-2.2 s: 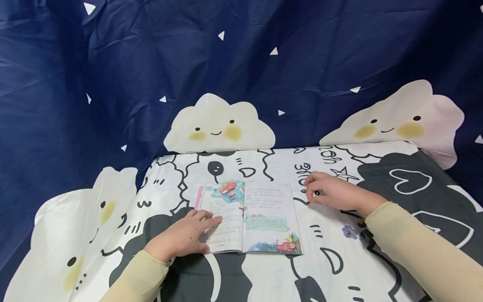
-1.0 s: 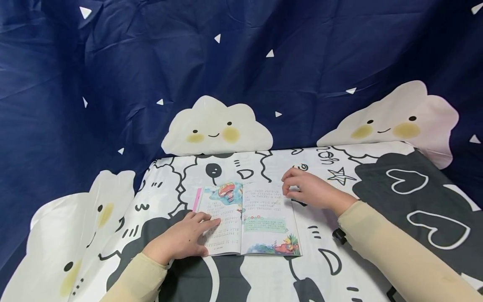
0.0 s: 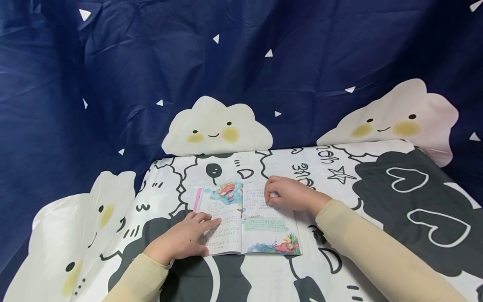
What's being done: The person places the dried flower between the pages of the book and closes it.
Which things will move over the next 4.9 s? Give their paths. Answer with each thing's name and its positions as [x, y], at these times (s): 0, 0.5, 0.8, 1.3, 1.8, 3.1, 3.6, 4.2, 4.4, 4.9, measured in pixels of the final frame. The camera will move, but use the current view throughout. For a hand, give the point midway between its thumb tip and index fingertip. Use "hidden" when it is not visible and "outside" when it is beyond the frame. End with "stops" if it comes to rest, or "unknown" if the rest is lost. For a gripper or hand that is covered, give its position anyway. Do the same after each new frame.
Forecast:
left hand: [220, 235] [220, 235] [220, 235] [220, 236] [245, 251] [268, 243] [266, 235] [274, 245] [273, 248] [273, 249]
right hand: [274, 203] [274, 204] [275, 204] [288, 201] [295, 197] [296, 193] stops

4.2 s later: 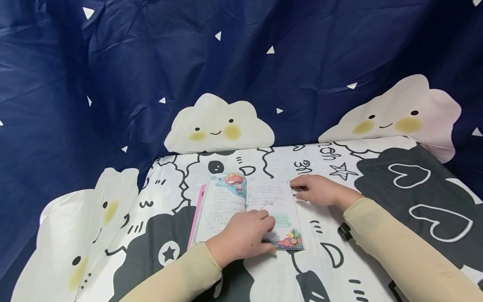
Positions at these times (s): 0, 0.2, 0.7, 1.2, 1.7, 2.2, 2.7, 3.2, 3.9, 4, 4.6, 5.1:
left hand: [276, 240] [275, 244] [275, 245] [271, 238] [258, 216] [279, 243] [273, 243] [272, 241] [272, 238] [272, 236] [265, 229] [253, 197]

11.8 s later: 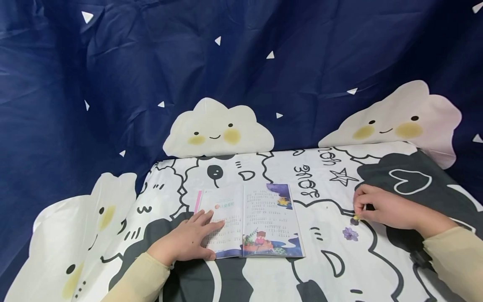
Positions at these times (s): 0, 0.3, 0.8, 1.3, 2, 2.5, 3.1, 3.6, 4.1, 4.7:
yellow and dark pressed pansy: [355, 221] [348, 210] [321, 203] [293, 205] [269, 209] [269, 213] stops
right hand: [363, 216] [354, 206] [331, 199] [304, 200] [280, 205] [276, 207] [291, 201] [299, 200] stops

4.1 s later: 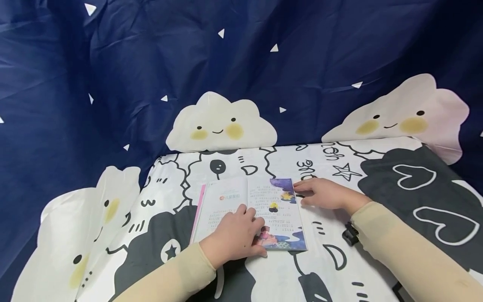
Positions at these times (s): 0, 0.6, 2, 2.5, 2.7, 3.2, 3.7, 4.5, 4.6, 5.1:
left hand: [268, 242] [275, 242] [272, 241] [279, 245] [277, 241] [266, 233] [242, 205] [223, 218] [222, 221] [222, 231]

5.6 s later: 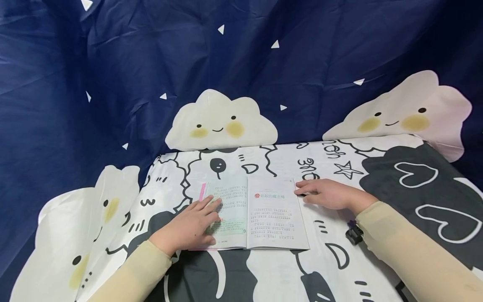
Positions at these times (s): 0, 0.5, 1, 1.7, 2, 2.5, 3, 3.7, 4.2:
left hand: [222, 231] [232, 232] stops

